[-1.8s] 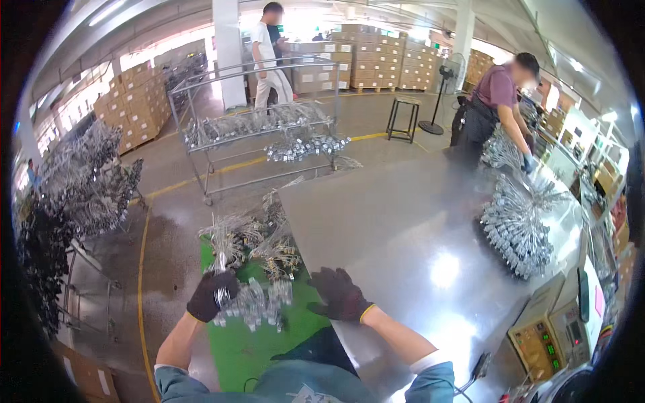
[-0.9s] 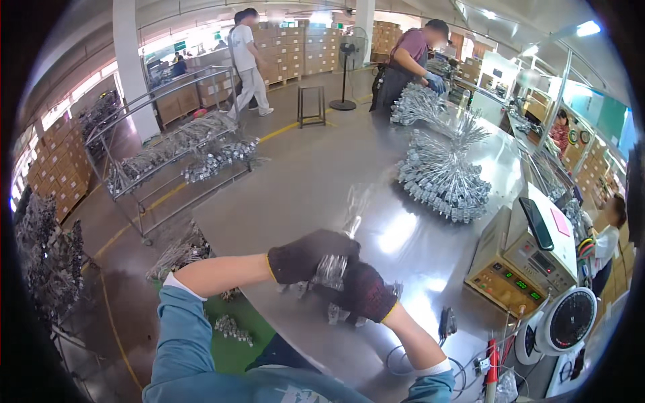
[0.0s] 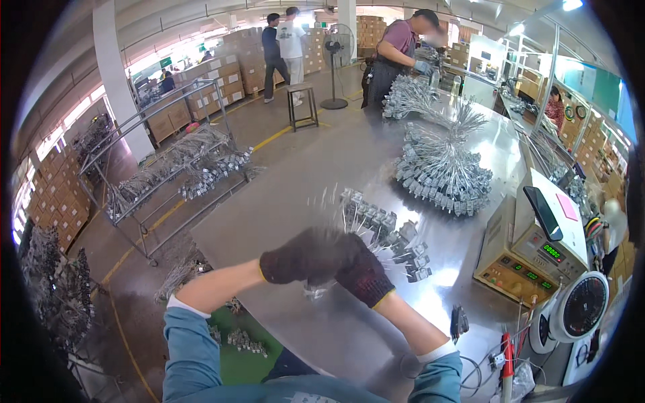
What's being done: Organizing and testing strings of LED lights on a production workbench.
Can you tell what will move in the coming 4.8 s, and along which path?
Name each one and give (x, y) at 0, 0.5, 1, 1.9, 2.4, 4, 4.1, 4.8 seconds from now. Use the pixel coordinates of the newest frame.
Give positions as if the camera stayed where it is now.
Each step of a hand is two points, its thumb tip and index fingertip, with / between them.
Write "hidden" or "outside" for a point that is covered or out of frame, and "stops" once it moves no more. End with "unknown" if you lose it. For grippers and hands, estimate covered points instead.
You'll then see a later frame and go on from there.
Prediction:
bundle of wired metal modules: (371, 232) (354, 247) (353, 250) (383, 267) (380, 263) (374, 257) (373, 256) (367, 270)
left hand: (348, 256)/(353, 254) (323, 246)/(326, 240) (317, 274)/(325, 264) (336, 235)/(341, 220) (341, 227)/(348, 217) (348, 220)/(355, 213) (347, 221)/(354, 213) (347, 224)/(353, 218)
right hand: (331, 261)/(327, 245) (317, 278)/(313, 270) (315, 282)/(309, 277) (419, 290)/(432, 262) (384, 306)/(394, 283) (420, 258)/(428, 239) (417, 259)/(424, 242) (419, 271)/(422, 266)

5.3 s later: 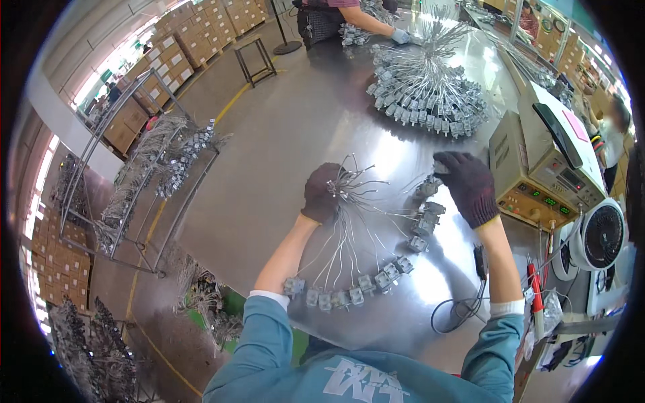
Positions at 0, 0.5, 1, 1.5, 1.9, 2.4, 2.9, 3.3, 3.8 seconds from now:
bundle of wired metal modules: (370, 230) (367, 239) (356, 251) (354, 248) (387, 243) (386, 251) stops
left hand: (338, 176)/(340, 171) (339, 178)/(343, 174) (326, 184)/(325, 164) (366, 245)/(375, 220) (397, 244)/(408, 215) (386, 245)/(399, 234) stops
right hand: (438, 176)/(438, 156) (421, 199)/(427, 197) (420, 213)/(415, 202) (414, 212)/(407, 200) (438, 209)/(430, 199) (478, 243)/(483, 228) (478, 270)/(486, 259) (479, 268)/(485, 251) (475, 250)/(477, 239)

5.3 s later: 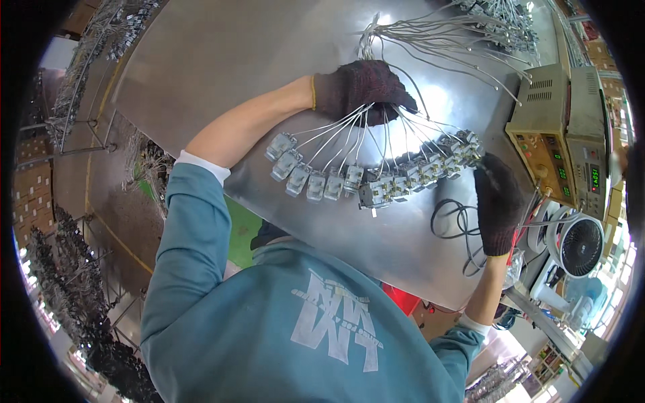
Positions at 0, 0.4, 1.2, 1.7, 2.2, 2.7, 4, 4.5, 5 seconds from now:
bundle of wired metal modules: (383, 129) (381, 130) (381, 124) (369, 142) (362, 141) (363, 139) (369, 142) stops
black corded test probe: (485, 173) (484, 174) (479, 165) (472, 190) (469, 185) (469, 183) stops
left hand: (391, 110)/(409, 108) (391, 110)/(411, 107) (389, 108)/(412, 102) (370, 125)/(399, 118) (364, 117)/(395, 113) (363, 122)/(399, 114) (374, 121)/(400, 114) stops
right hand: (482, 173)/(488, 159) (479, 177)/(485, 162) (473, 172)/(477, 155) (452, 192)/(460, 176) (451, 187)/(456, 169) stops

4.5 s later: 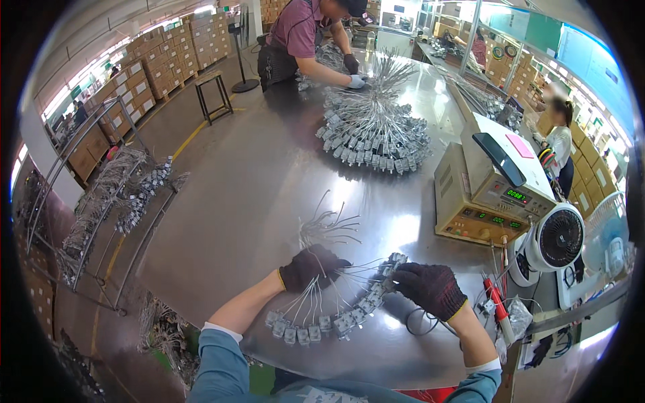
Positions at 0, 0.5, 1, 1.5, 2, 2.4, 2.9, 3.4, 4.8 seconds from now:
bundle of wired metal modules: (336, 289) (336, 289) (335, 289) (334, 293) (343, 282) (345, 281) (347, 280) stops
black corded test probe: (395, 281) (397, 281) (396, 279) (399, 283) (418, 278) (409, 285) (402, 286) (401, 286) (394, 300)
left hand: (333, 275)/(347, 264) (334, 276)/(348, 264) (330, 274)/(347, 264) (332, 277)/(347, 267) (337, 272)/(348, 262) (338, 270)/(352, 259) (341, 267)/(353, 255) stops
right hand: (400, 291)/(396, 279) (400, 290)/(395, 280) (399, 289)/(395, 279) (400, 290)/(397, 280) (410, 284)/(408, 273) (409, 288)/(405, 278) (402, 289)/(398, 279) (400, 288)/(396, 278) (397, 305)/(390, 296)

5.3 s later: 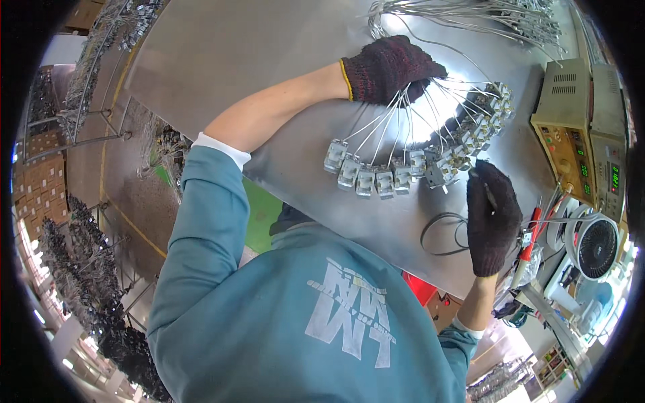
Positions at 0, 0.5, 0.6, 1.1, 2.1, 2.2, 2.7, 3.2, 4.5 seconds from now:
bundle of wired metal modules: (423, 109) (427, 109) (425, 107) (424, 98) (440, 78) (437, 77) (437, 80) (437, 78) (455, 88)
black corded test probe: (482, 183) (479, 181) (473, 177) (477, 166) (475, 171) (474, 168) (472, 169) (471, 173) (459, 182)
left hand: (415, 87)/(441, 75) (419, 90)/(443, 75) (418, 90)/(443, 74) (402, 62)/(437, 55) (436, 175)/(472, 132) (437, 174)/(474, 130) (442, 179)/(464, 138) (444, 175)/(467, 136) (371, 205)/(454, 163)
right hand: (474, 183)/(478, 167) (476, 181)/(481, 165) (475, 182)/(478, 166) (479, 180)/(480, 163) (477, 179)/(479, 162) (477, 178)/(479, 161) (479, 179)/(480, 161) (474, 187)/(477, 170) (465, 194)/(462, 178)

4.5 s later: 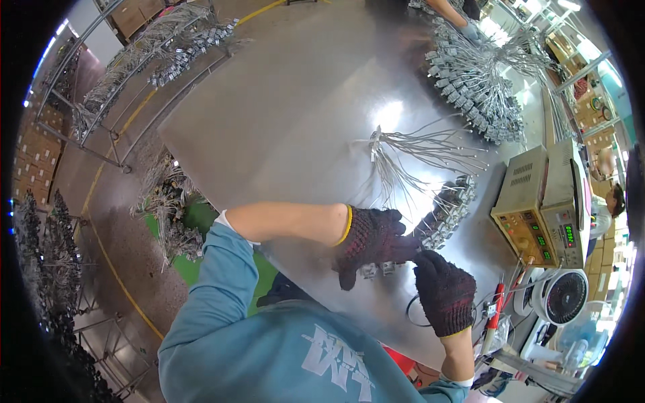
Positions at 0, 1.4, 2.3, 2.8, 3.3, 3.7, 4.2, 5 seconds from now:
bundle of wired metal modules: (418, 196) (417, 182) (420, 190) (418, 202) (412, 197) (416, 194) stops
black corded test probe: (418, 264) (427, 251) (411, 251) (409, 253) (411, 253) (417, 248) (424, 247) (428, 248)
left hand: (350, 281)/(415, 251) (397, 272)/(426, 224) (392, 272)/(426, 236) (334, 281)/(407, 251) (348, 269)/(408, 238) (363, 276)/(421, 236) (374, 279)/(421, 230) (381, 279)/(425, 227)
right hand: (422, 273)/(420, 261) (427, 260)/(430, 249) (411, 270)/(412, 253) (407, 265)/(409, 253) (407, 259)/(409, 254) (417, 257)/(419, 247) (419, 255)/(423, 245) (429, 263)/(433, 248)

